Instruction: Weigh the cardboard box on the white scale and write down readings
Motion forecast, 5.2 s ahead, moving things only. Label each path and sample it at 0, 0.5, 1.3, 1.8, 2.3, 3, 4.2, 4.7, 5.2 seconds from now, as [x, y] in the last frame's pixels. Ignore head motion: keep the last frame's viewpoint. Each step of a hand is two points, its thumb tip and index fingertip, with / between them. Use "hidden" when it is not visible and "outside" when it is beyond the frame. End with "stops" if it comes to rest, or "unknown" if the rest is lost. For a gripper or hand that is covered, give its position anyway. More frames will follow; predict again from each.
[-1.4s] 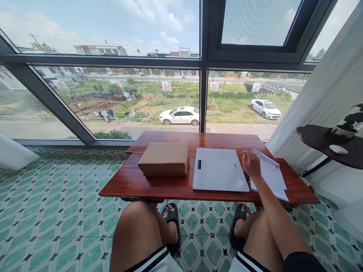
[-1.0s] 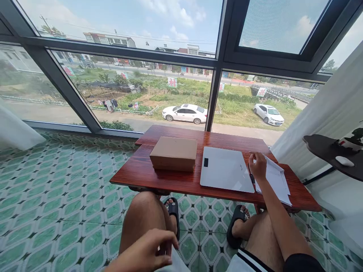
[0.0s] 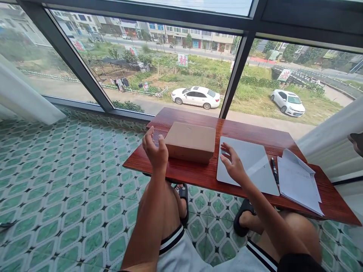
brown cardboard box: [191, 141] [191, 141] [191, 141] [194, 140] [205, 136] [251, 139] [255, 151] stops
left hand: [159, 137]/[153, 127] [170, 139]/[168, 133] [171, 140]/[167, 135] [175, 139]/[168, 134] [184, 139]/[177, 131] [233, 139]/[221, 128] [229, 145]/[229, 140] [230, 146]/[230, 141] [230, 147]/[230, 143]
right hand: [221, 154]/[222, 143] [210, 159]/[211, 143] [210, 159]/[212, 143] [214, 158]/[216, 142] [228, 156]/[229, 139] [275, 161]/[276, 148] [286, 163]/[279, 155] [286, 164]/[280, 155] [290, 163]/[279, 156]

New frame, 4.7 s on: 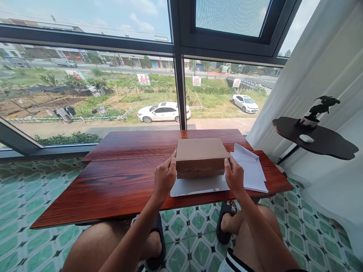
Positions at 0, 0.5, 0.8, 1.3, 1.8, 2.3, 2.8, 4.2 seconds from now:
left hand: [173, 158]/[177, 153] [173, 159]/[178, 154] [173, 159]/[178, 153] [175, 160]/[177, 153] [175, 160]/[178, 153] [153, 167]/[161, 157] [174, 174]/[178, 154] [198, 217]/[202, 202]
right hand: [226, 159]/[223, 153] [228, 158]/[223, 153] [227, 158]/[223, 153] [225, 159]/[224, 153] [225, 158]/[227, 150] [219, 168]/[217, 164] [204, 159]/[203, 149] [177, 206]/[176, 196]

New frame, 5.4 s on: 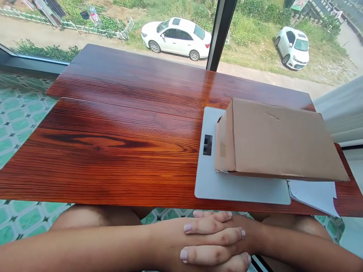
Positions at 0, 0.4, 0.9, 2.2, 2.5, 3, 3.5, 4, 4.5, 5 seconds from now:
left hand: [227, 204]/[226, 193] [199, 207]/[182, 226] [196, 218]/[179, 239] [191, 220]/[180, 238] [193, 220]/[178, 237] [192, 218]/[176, 237] [192, 220]/[176, 236] [193, 222]/[177, 237] [194, 222]/[179, 234] [192, 224]/[177, 236]
right hand: [214, 225]/[214, 227] [219, 213]/[242, 223] [221, 218]/[226, 219] [224, 222]/[225, 232] [227, 222]/[225, 235] [221, 220]/[226, 231] [224, 220]/[227, 231] [222, 222]/[224, 235] [223, 224]/[225, 235] [220, 222]/[223, 235]

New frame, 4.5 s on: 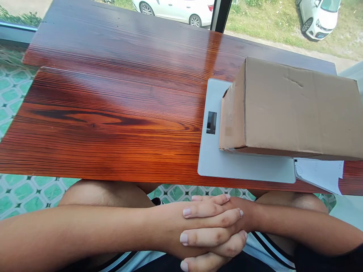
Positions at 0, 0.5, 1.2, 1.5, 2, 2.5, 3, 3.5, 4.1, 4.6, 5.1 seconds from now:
left hand: [196, 198]/[181, 208] [194, 200]/[180, 210] [194, 202]/[181, 209] [197, 196]/[183, 204] [194, 200]/[181, 210] [194, 198]/[186, 211] [197, 190]/[183, 203] [195, 196]/[186, 201] [193, 200]/[185, 199] [196, 198]/[186, 199] [197, 190]/[187, 201]
right hand: [225, 200]/[226, 210] [222, 198]/[224, 209] [224, 200]/[226, 211] [223, 197]/[225, 209] [226, 197]/[226, 207] [229, 196]/[225, 210] [222, 196]/[227, 199] [215, 194]/[228, 194] [219, 190]/[255, 213] stops

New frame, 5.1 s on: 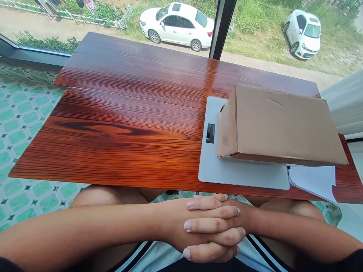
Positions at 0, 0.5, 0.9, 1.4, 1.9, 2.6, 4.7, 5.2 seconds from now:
left hand: [197, 194]/[188, 205] [198, 195]/[187, 204] [198, 197]/[186, 204] [197, 198]/[186, 204] [199, 194]/[187, 201] [212, 196]/[199, 195] [227, 255]/[228, 248] [233, 240]/[236, 236]
right hand: [217, 196]/[248, 213] [217, 198]/[247, 209] [217, 195]/[247, 210] [218, 196]/[246, 213] [214, 192]/[245, 206] [208, 188]/[240, 201] unknown

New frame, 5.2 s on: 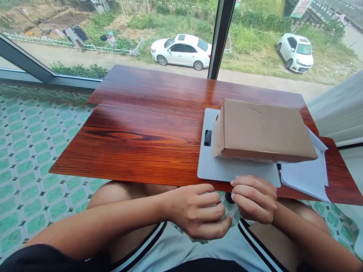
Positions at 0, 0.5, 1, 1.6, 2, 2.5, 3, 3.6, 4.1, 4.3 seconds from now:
brown cardboard box: [262, 131] [262, 131] [262, 131] [262, 131] [262, 131] [259, 135] [263, 136] [259, 134] [254, 127] [248, 122]
left hand: [225, 224]/[227, 220] [227, 219]/[228, 216] [225, 171]/[245, 174] [219, 134]/[232, 125] [217, 132]/[217, 111] [235, 143]/[221, 116] [238, 143]/[224, 117] [235, 141]/[227, 118] [224, 133]/[218, 105] [214, 128]/[208, 98]
right hand: [241, 201]/[234, 203] [251, 203]/[253, 210] [311, 170]/[296, 179] [334, 135]/[320, 124] [301, 130]/[305, 116] [297, 130]/[296, 124] unknown

